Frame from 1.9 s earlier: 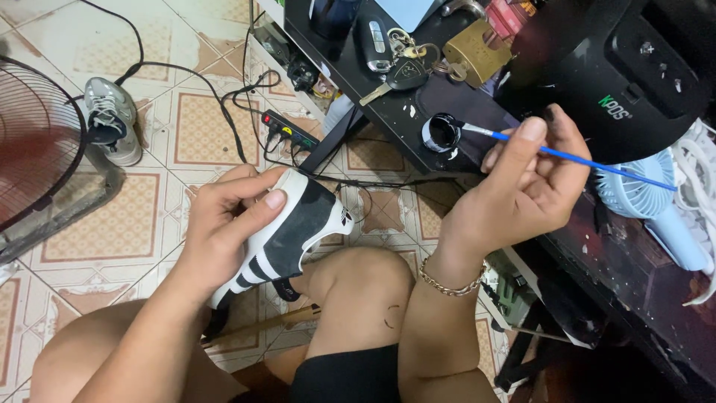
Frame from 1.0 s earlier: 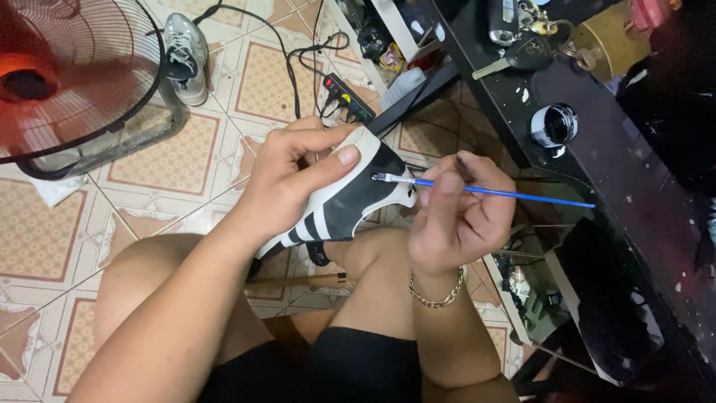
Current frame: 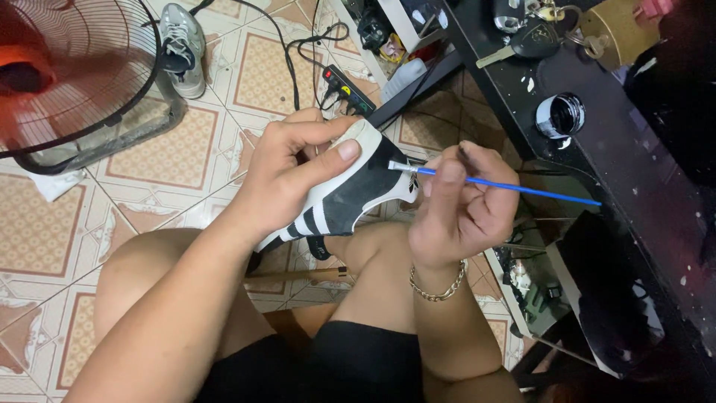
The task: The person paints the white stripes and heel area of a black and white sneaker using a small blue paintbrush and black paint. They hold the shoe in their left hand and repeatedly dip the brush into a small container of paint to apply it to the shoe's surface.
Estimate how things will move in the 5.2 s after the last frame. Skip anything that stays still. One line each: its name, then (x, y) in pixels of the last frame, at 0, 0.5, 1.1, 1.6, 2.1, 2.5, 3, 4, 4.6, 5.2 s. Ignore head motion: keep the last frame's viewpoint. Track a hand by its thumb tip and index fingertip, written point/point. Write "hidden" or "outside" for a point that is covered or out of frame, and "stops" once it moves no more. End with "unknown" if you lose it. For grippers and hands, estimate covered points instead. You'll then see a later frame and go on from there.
small blue paintbrush: (492, 185) (488, 180) (498, 186) (503, 189) (677, 151) (653, 124) (666, 126) (681, 146) (492, 181) (473, 175)
left hand: (355, 152)/(361, 126) (357, 153)/(363, 124) (356, 153)/(363, 126) (351, 153)/(360, 124) (342, 143)/(349, 127) (341, 145)/(349, 132) (340, 144)/(347, 134) (343, 146)/(350, 131) (343, 139)/(351, 122) (348, 140)/(351, 127)
right hand: (452, 165)/(467, 153) (447, 162)/(465, 149) (458, 161)/(474, 149) (451, 164)/(471, 149) (654, 115)/(683, 100) (608, 96)/(640, 73) (619, 94)/(656, 74) (654, 105)/(676, 94) (464, 168)/(485, 151) (439, 161)/(459, 146)

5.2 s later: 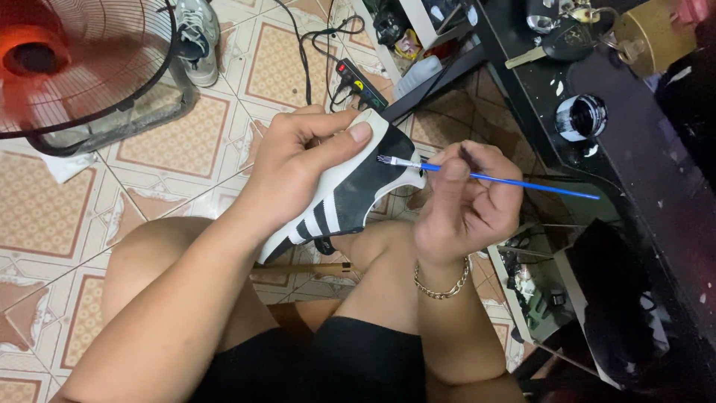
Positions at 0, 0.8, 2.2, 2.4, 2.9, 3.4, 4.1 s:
black and white striped sneaker: (336, 194) (335, 194) (335, 191) (335, 191) (338, 187) (340, 178) (344, 177)
small blue paintbrush: (487, 177) (484, 177) (490, 179) (482, 188) (521, 194) (694, 177) (686, 142)
left hand: (363, 135)/(364, 123) (364, 138)/(367, 122) (366, 139)/(363, 114) (366, 139)/(362, 112) (367, 138)/(363, 111) (366, 143)/(361, 105) (360, 135)/(354, 106)
right hand: (453, 161)/(474, 147) (448, 158)/(462, 150) (448, 157)/(463, 144) (441, 168)/(457, 154) (477, 162)/(495, 149) (683, 136)/(701, 128) (644, 103)/(671, 88)

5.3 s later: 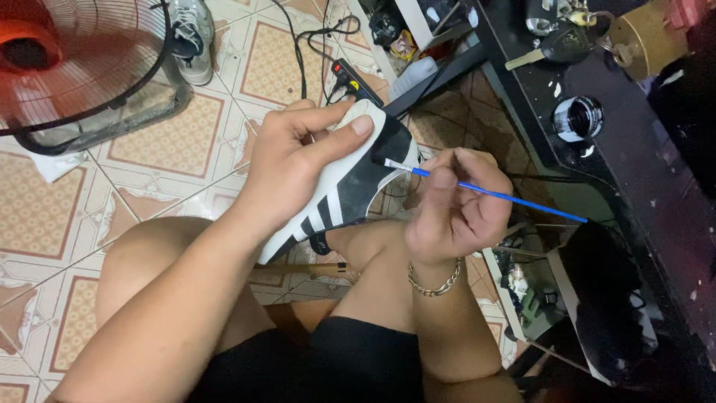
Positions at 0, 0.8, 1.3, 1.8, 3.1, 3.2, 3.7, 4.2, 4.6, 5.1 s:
small blue paintbrush: (481, 190) (476, 195) (476, 192) (485, 191) (705, 171) (702, 153) (700, 138) (695, 163) (538, 213) (462, 198)
left hand: (365, 130)/(363, 111) (365, 131)/(358, 109) (366, 131)/(358, 108) (367, 135)/(360, 110) (335, 90)/(358, 122) (335, 88)/(365, 119) (339, 92)/(357, 131) (344, 103)/(356, 139) (348, 104)/(366, 137) (350, 107)/(372, 125)
right hand: (443, 170)/(469, 154) (432, 172)/(455, 159) (433, 167)/(455, 154) (445, 162)/(468, 151) (694, 134)/outside (672, 115)/(702, 99) (653, 100)/(677, 87) outside (520, 194)/(521, 181) (425, 177)/(444, 165)

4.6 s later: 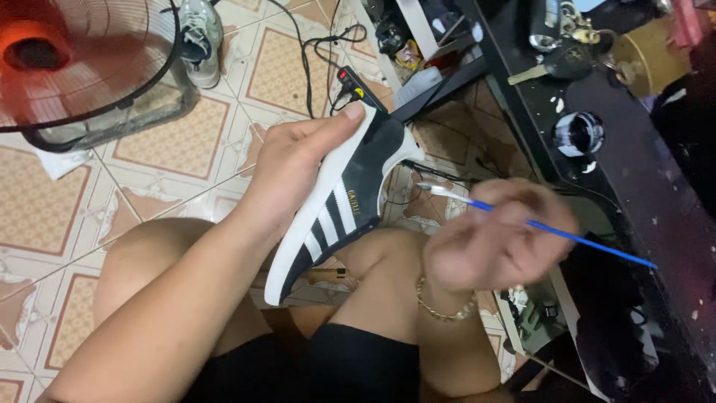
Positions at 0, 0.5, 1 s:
small blue paintbrush: (537, 225) (462, 207) (461, 210)
right hand: (519, 205)/(520, 193) (426, 186)/(445, 175) (422, 190)/(441, 179)

